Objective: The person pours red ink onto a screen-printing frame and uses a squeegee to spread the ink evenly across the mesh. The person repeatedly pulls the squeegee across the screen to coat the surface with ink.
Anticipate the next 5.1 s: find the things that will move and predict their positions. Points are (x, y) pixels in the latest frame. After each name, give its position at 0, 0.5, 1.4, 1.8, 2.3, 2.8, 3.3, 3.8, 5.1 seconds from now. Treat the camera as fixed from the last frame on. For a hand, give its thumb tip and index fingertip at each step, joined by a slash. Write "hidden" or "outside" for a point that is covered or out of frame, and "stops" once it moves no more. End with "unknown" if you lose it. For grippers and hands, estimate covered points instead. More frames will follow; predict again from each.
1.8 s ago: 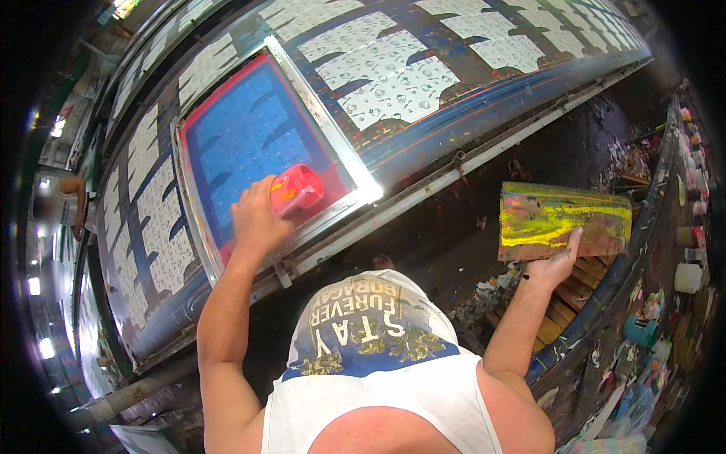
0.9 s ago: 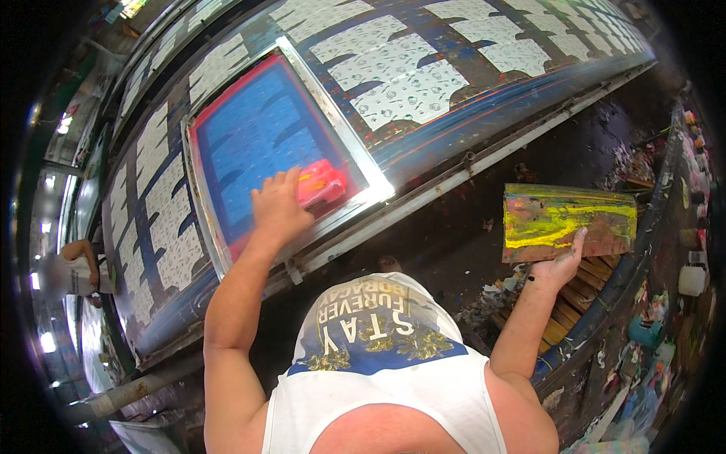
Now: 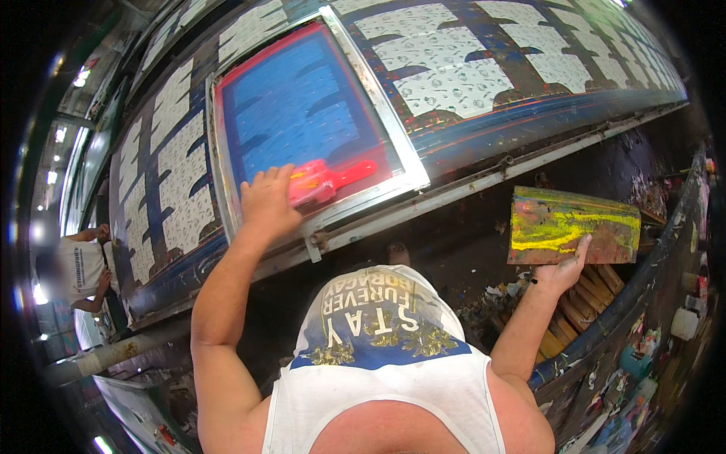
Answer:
red ink jar: (309, 184) (250, 210) (245, 226) (294, 198) (356, 165) (347, 168) (276, 204) (232, 225) (245, 194)
paint-stained wooden squeegee: (574, 227) (554, 197) (548, 201) (573, 227) (587, 265) (576, 257) (557, 221) (522, 191) (280, 74)
left hand: (289, 211)/(290, 167) (236, 238)/(232, 197) (228, 249)/(228, 211) (270, 217)/(276, 181) (324, 178)/(339, 145) (315, 186)/(330, 147) (255, 226)/(258, 188) (216, 248)/(215, 213) (255, 223)/(221, 183)
right hand: (589, 235)/(581, 223) (571, 204)/(560, 189) (565, 204)/(554, 191) (587, 234)/(580, 221) (598, 276)/(594, 263) (588, 265)/(582, 251) (572, 226)/(565, 212) (529, 195)/(531, 185) (290, 164)/(291, 143)

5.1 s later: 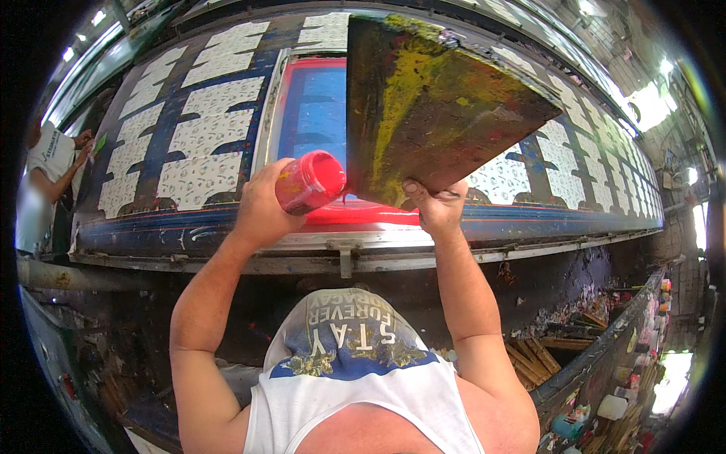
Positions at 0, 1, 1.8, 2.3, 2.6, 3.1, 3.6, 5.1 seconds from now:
red ink jar: (309, 183) (168, 307) (135, 340) (118, 353) (111, 365) (85, 342) (65, 270) (74, 191)
paint-stained wooden squeegee: (437, 111) (362, 214) (359, 226) (350, 229) stops
left hand: (301, 215)/(291, 159) (190, 309)/(152, 305) (154, 340)/(129, 339) (136, 351)/(113, 351) (129, 362)/(108, 362) (101, 341)/(86, 341) (77, 272)/(65, 269) (99, 211)/(98, 209)
right hand: (403, 185)/(409, 168) (387, 221)/(381, 209) (381, 251)/(377, 223) (325, 240)/(322, 222) (237, 254)/(229, 241) (159, 235)/(151, 229) (126, 231)/(122, 224) (125, 205)/(125, 203)

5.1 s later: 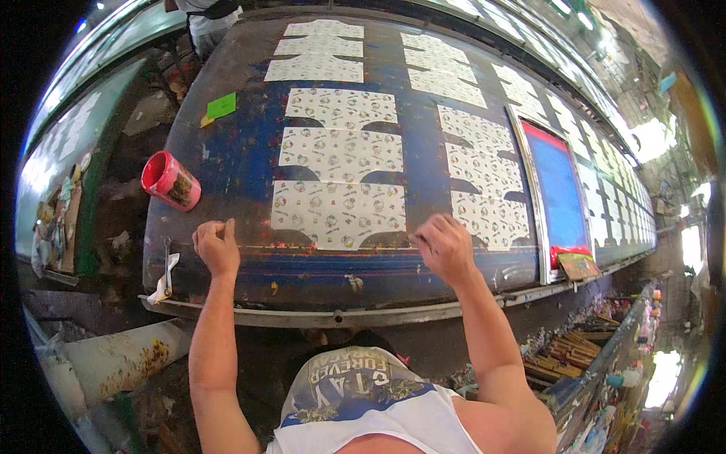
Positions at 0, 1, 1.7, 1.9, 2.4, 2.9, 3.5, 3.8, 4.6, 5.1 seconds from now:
aluminium screen-printing frame with blue mesh: (557, 191) (557, 191) (557, 191) (557, 191) (557, 191) (557, 191) (557, 191) (557, 191) (557, 191) (549, 205)
left hand: (227, 225)/(220, 220) (228, 230)/(213, 223) (230, 227)/(215, 218) (232, 222)/(217, 213) (234, 219)/(221, 210) (310, 210)/(311, 204) (502, 277)/(500, 273) (495, 233)/(491, 231) (522, 212)/(515, 209) (513, 211)/(505, 204)
right hand: (416, 239)/(421, 236) (370, 145)/(352, 140) (390, 172)/(383, 162) (449, 214)/(445, 201) (477, 336)/(478, 327) (520, 342)/(521, 332) (563, 373)/(568, 367) (575, 358)/(579, 351) (595, 285)/(598, 283) (581, 279)/(580, 269)

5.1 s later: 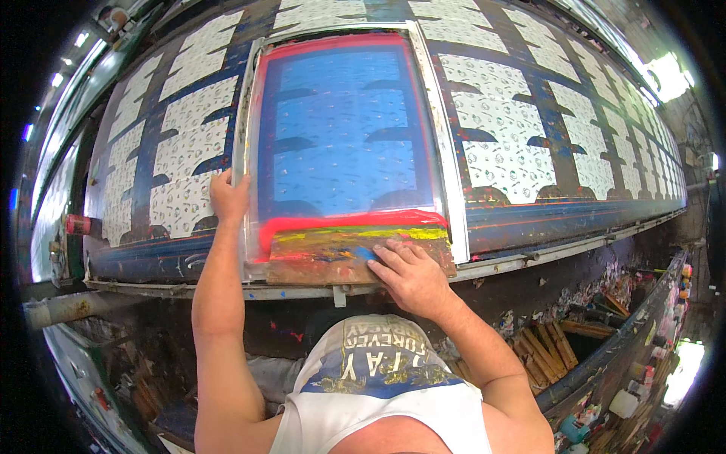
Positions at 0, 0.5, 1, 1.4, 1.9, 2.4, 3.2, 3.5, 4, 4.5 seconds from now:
paint-stained wooden squeegee: (358, 255) (353, 244) (352, 246) (351, 235) (343, 111) (338, 51) (338, 41) (339, 59) (350, 180) (358, 247)
right hand: (388, 280)/(375, 261) (373, 251)/(350, 232) (378, 254)/(352, 236) (365, 242)/(348, 226) (352, 115)/(339, 106) (347, 52)/(334, 45) (346, 40)/(335, 35) (344, 59)/(336, 55) (355, 184)/(343, 174) (365, 261)/(343, 239)

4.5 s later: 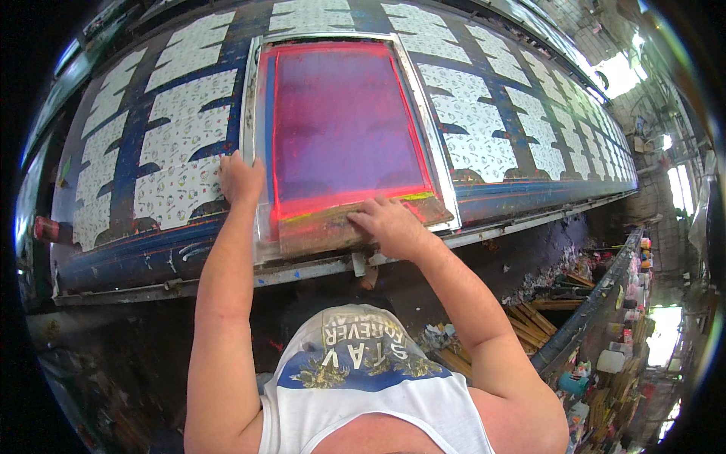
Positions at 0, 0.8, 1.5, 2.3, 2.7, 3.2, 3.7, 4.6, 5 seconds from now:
paint-stained wooden squeegee: (363, 225) (495, 211) (495, 211) (495, 211) (495, 211) (495, 211) (495, 211) (495, 193) (499, 204)
aluminium screen-printing frame with blue mesh: (344, 134) (337, 134) (344, 132) (429, 118) (453, 130) stops
left hand: (256, 159)/(236, 153) (237, 169)/(221, 160) (235, 174)/(224, 163) (342, 138)/(326, 122) (386, 150)/(372, 134) (398, 148)/(385, 134) (397, 152)/(382, 141) (399, 140)/(394, 130) (402, 142)/(395, 116)
right hand: (375, 234)/(354, 215) (433, 189)/(443, 166) (438, 185)/(440, 169) (506, 175)/(507, 166) (522, 182)/(524, 174) (524, 182)/(525, 174) (529, 183)/(534, 170) (509, 196)/(498, 186) (511, 208)/(502, 194)

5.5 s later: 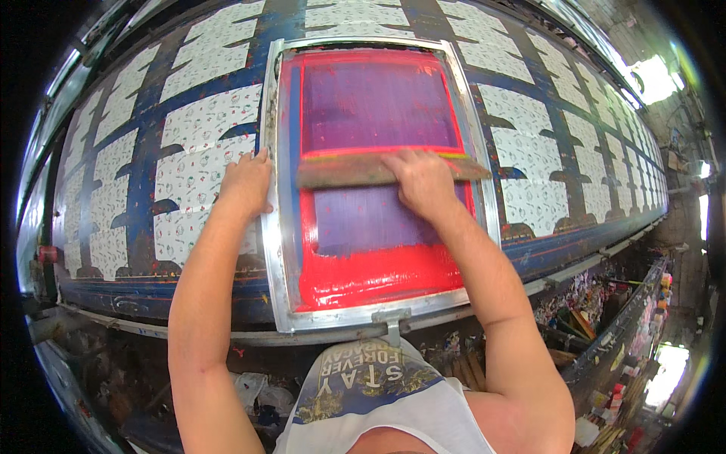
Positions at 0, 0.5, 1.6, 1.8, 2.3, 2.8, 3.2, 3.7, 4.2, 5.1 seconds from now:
paint-stained wooden squeegee: (390, 169) (375, 63) (400, 215) (404, 271) (402, 299) stops
aluminium screen-printing frame with blue mesh: (377, 173) (377, 173) (377, 173) (377, 173) (377, 173) (376, 166) (376, 166) (386, 167) (467, 160) (512, 166)
left hand: (262, 213)/(266, 163) (261, 220)/(264, 165) (265, 200)/(264, 153) (267, 200)/(262, 157) (258, 192)/(256, 171) (258, 200)/(249, 193) (264, 214)/(254, 196) (257, 212)/(252, 203) (357, 191)/(351, 184) (453, 198)/(454, 198)
right hand: (405, 174)/(390, 159) (384, 62)/(375, 56) (415, 219)/(397, 208) (418, 277)/(404, 263) (415, 312)/(399, 296) (482, 248)/(492, 227) (480, 238)/(489, 217) (494, 238)/(499, 223) (547, 221)/(552, 210) (571, 223)/(575, 215)

